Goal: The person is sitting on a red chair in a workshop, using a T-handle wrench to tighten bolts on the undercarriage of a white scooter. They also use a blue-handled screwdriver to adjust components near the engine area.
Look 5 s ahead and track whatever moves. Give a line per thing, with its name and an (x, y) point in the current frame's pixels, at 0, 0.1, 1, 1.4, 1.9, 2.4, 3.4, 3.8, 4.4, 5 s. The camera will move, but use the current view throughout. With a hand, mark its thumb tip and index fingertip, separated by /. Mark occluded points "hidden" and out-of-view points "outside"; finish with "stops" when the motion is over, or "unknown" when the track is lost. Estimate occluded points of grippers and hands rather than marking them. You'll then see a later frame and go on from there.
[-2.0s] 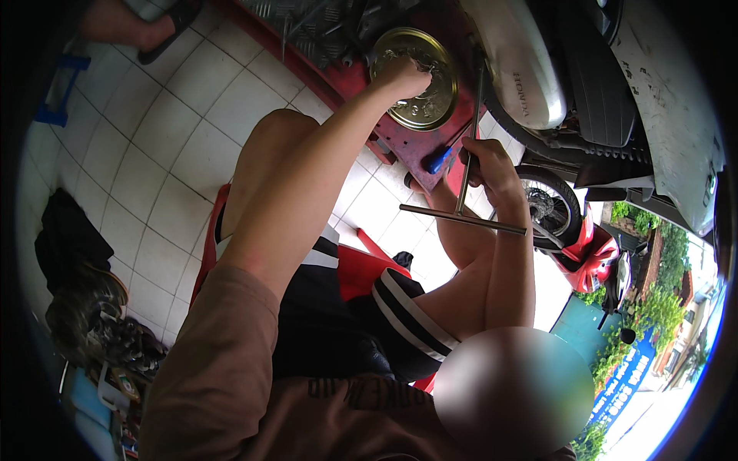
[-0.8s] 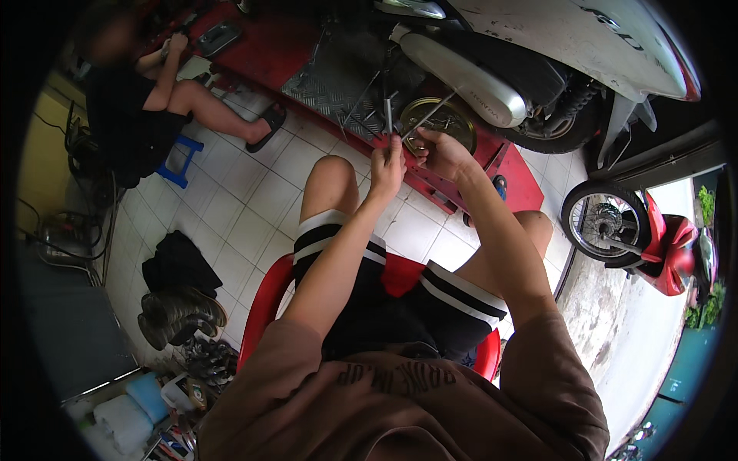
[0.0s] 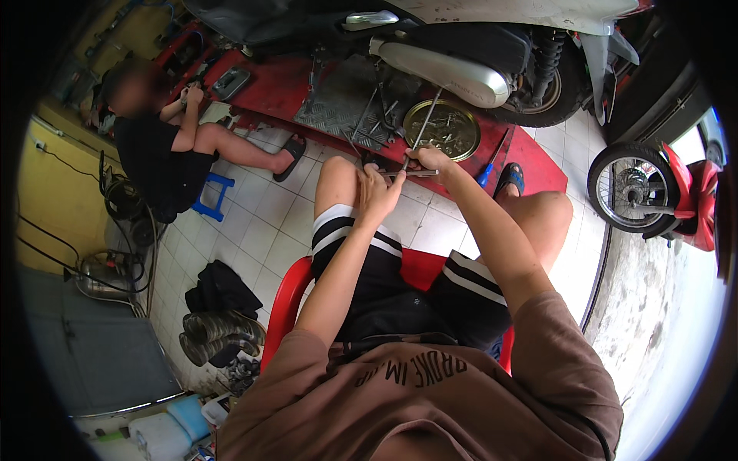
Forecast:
left hand: (398, 170)/(374, 165) (406, 174)/(384, 153) (383, 152)/(416, 162) (394, 164)/(391, 145) (401, 172)/(385, 148) (429, 198)/(421, 169) (417, 179)/(400, 158) (436, 192)/(426, 157) (419, 181)/(401, 160) (423, 172)/(403, 145)
right hand: (406, 150)/(405, 158) (407, 153)/(408, 162) (398, 151)/(404, 158) (397, 140)/(404, 147) (401, 132)/(408, 139) (404, 129)/(409, 135) (411, 129)/(412, 134) (414, 125)/(416, 131) (413, 122)/(415, 130) (416, 119)/(416, 126)

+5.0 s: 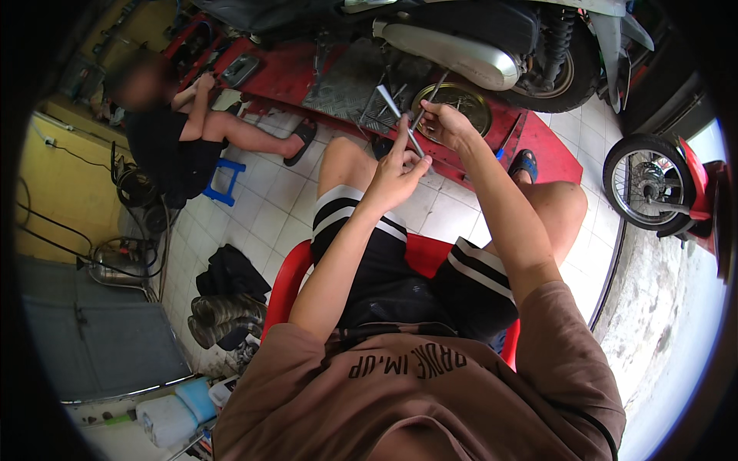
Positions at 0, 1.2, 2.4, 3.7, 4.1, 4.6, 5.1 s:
steel T-handle socket wrench: (424, 108) (423, 111) (474, 132) (491, 138) (508, 130) (504, 140) (500, 139)
left hand: (426, 155)/(406, 127) (411, 143)/(400, 147) (422, 113)/(423, 122) (443, 120)/(443, 122) (444, 132)/(442, 128) (442, 143)/(443, 142) (439, 145)/(441, 146)
right hand: (422, 101)/(421, 107) (423, 102)/(422, 106) (471, 144)/(486, 155) (482, 154)/(499, 153) (483, 127)/(491, 139) (486, 130)/(496, 151) (482, 131)/(490, 148)

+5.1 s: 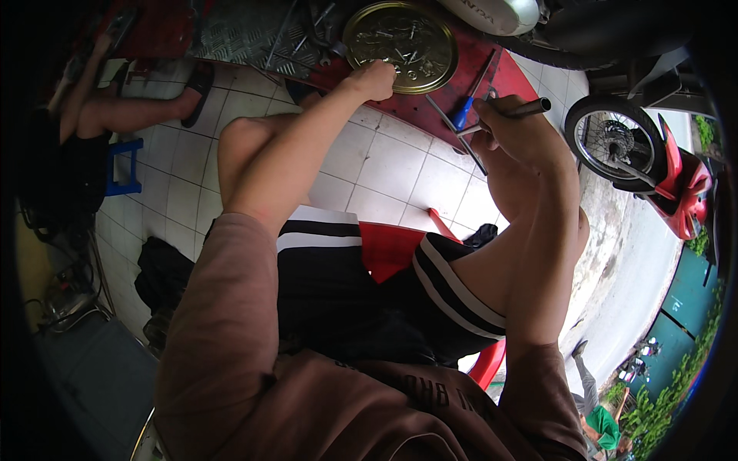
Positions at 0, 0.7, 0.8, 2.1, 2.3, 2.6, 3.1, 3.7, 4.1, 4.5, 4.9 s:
steel T-handle socket wrench: (499, 118) (489, 112) (489, 112) (479, 123) (481, 123) (475, 120) (479, 115) (489, 114) (501, 126) (502, 108) (501, 102)
small silver bolt: hidden hidden hidden hidden (389, 62) (355, 29) (377, 32) (516, 78) (502, 91) (400, 28) (435, 44)
left hand: (382, 86)/(384, 86) (361, 71)/(358, 65) (362, 72)/(360, 65) (379, 65)/(375, 74) (396, 50)/(391, 69) (353, 27)/(357, 37) (373, 35)/(373, 40) (501, 87)/(504, 80) (485, 92)/(496, 86) (409, 40)/(407, 40) (440, 54)/(436, 47)
right hand: (474, 102)/(479, 124) (471, 88)/(476, 122) (472, 88)/(477, 122) (434, 139)/(450, 119) (438, 135)/(454, 119) (441, 130)/(451, 117) (453, 106)/(465, 97) (454, 106)/(466, 97) (452, 106)/(464, 94) (451, 83)/(467, 98) (494, 53)/(486, 95)

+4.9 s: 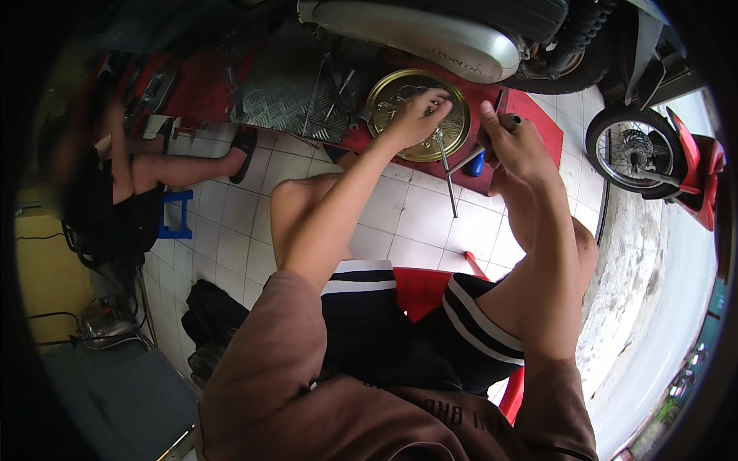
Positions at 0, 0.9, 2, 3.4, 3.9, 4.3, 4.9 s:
steel T-handle socket wrench: (474, 156) (272, 111) (284, 87) (297, 66) stops
blue-handled screwdriver: (481, 154) (481, 154) (481, 154) (475, 161) (450, 223) (424, 206) (411, 175)
left hand: (446, 109)/(442, 102) (270, 121)/(267, 123) (286, 81)/(287, 85) (475, 178)/(454, 182) (445, 232)/(425, 252) (434, 227)/(398, 237) (423, 209)/(388, 188)
right hand: (482, 104)/(486, 141) (519, 83)/(502, 99) (500, 97)/(496, 113) (560, 78)/(533, 95) (475, 79)/(468, 110) (397, 160)/(393, 175) (404, 131)/(396, 139)

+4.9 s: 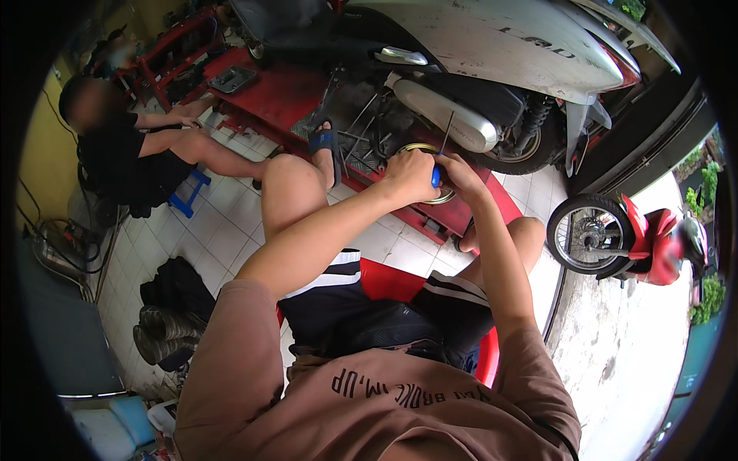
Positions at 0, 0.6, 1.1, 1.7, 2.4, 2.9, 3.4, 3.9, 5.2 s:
blue-handled screwdriver: (438, 167) (429, 130) (434, 129) (437, 129) (438, 130) (440, 130) (434, 127) (408, 108) (394, 123)
left hand: (440, 187)/(424, 174) (432, 162)/(429, 157) (441, 165)/(440, 161) (449, 164)/(447, 159) (448, 163)/(448, 160) (446, 163)/(446, 162) (444, 159)/(442, 159) (400, 113)/(408, 135) (383, 127)/(373, 144)
right hand: (437, 152)/(429, 160) (433, 122)/(423, 124) (438, 124)/(427, 124) (439, 124)/(430, 124) (440, 125)/(430, 127) (442, 124)/(432, 125) (438, 121)/(429, 123) (418, 109)/(405, 107) (388, 111)/(387, 120)

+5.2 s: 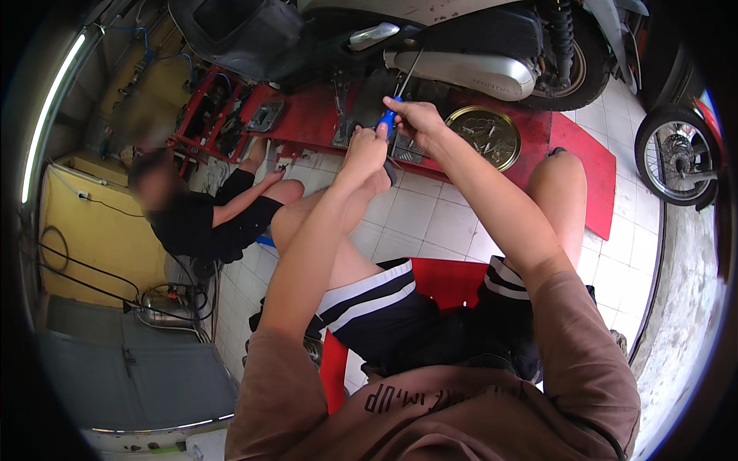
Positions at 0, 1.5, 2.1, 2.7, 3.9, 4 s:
blue-handled screwdriver: (392, 112) (399, 100) (396, 95) stops
left hand: (385, 120)/(386, 141) (392, 108)/(378, 120) (391, 103)/(384, 113) (385, 103)/(390, 122) (386, 109)/(381, 118) (383, 106)/(384, 120)
right hand: (387, 99)/(392, 108) (403, 85)/(394, 96) (402, 82)/(393, 90) (403, 83)/(397, 94) (402, 81)/(405, 93) (402, 81)/(404, 92)

